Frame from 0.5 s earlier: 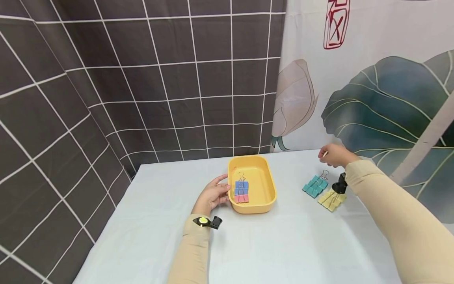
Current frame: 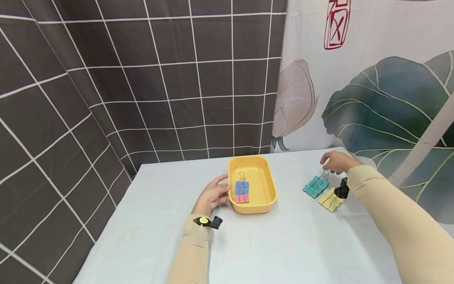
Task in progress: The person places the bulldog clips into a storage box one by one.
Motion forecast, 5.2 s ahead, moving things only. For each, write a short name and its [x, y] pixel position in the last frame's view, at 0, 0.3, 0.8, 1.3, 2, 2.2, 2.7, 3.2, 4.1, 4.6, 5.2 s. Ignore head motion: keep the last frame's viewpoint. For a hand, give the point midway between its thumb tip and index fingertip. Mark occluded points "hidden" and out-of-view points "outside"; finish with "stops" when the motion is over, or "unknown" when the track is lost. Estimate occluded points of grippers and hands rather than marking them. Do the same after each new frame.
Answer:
teal binder clip: [321, 182] [321, 182] [321, 182] [322, 172] [304, 161] [296, 159] [278, 158] [263, 161] [246, 174] [245, 176] [243, 177]
right hand: [328, 167] [329, 171] [328, 169] [328, 161] [309, 149] [301, 147] [282, 145] [266, 149] [247, 161] [246, 165] [245, 167]

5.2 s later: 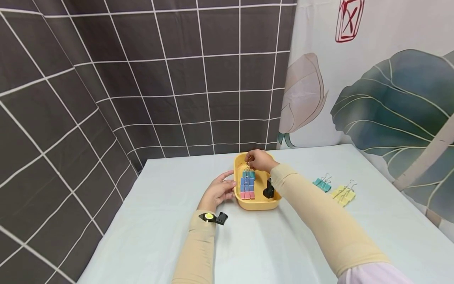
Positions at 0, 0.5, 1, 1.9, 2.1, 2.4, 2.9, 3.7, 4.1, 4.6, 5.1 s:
teal binder clip: [323, 184] [323, 184] [323, 184] [323, 184] [323, 184] [323, 184] [323, 184] [323, 184] [323, 184] [324, 175] [315, 166]
right hand: [251, 164] [249, 165] [248, 165] [281, 147] [294, 147] [310, 149] [327, 159] [330, 172] [329, 172] [331, 164] [322, 155]

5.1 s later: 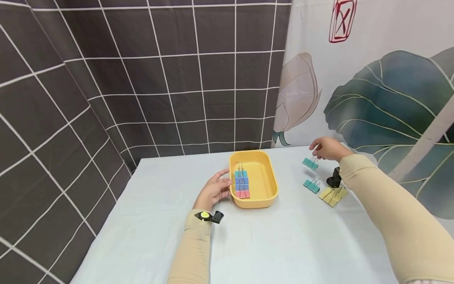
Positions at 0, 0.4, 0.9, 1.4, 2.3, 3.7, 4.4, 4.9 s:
teal binder clip: [310, 164] [296, 157] [277, 152] [262, 154] [245, 163] [240, 168] stops
right hand: [316, 153] [301, 145] [282, 141] [265, 143] [248, 152] [241, 158] [246, 156] [267, 149]

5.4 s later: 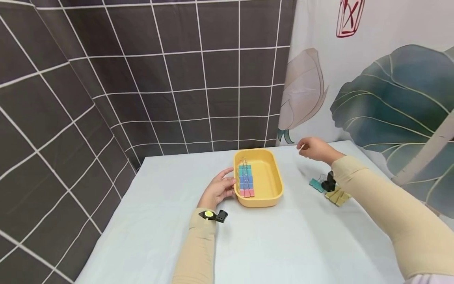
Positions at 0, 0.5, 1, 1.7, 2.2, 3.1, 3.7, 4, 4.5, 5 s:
teal binder clip: [316, 185] [316, 185] [316, 185] [317, 185] [311, 172] [291, 168] [276, 173] [272, 177] [269, 187] [267, 192]
right hand: [302, 152] [319, 164] [324, 173] [321, 174] [316, 163] [294, 157] [277, 163] [273, 167] [269, 176] [267, 182]

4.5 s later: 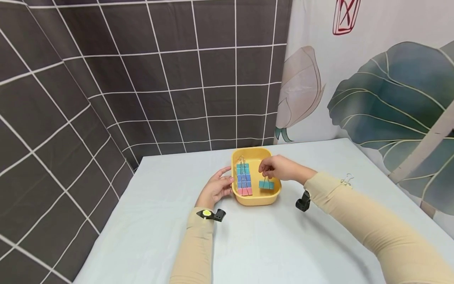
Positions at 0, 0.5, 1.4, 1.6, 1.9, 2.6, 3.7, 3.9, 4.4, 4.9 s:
yellow binder clip: [342, 186] [342, 186] [342, 186] [342, 186] [342, 186] [342, 186] [342, 186] [342, 186] [343, 184] [344, 177]
right hand: [267, 175] [264, 181] [264, 182] [265, 180] [270, 171] [325, 152] [353, 173] [352, 174] [352, 171] [353, 165]

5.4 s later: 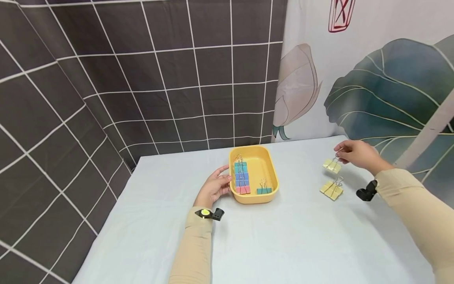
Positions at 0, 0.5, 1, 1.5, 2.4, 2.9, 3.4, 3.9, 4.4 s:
yellow binder clip: [332, 166] [316, 160] [300, 156] [284, 155] [265, 162] [263, 172] [263, 180] stops
right hand: [341, 154] [323, 148] [306, 144] [288, 143] [269, 150] [266, 160] [265, 168] [265, 172] [265, 172]

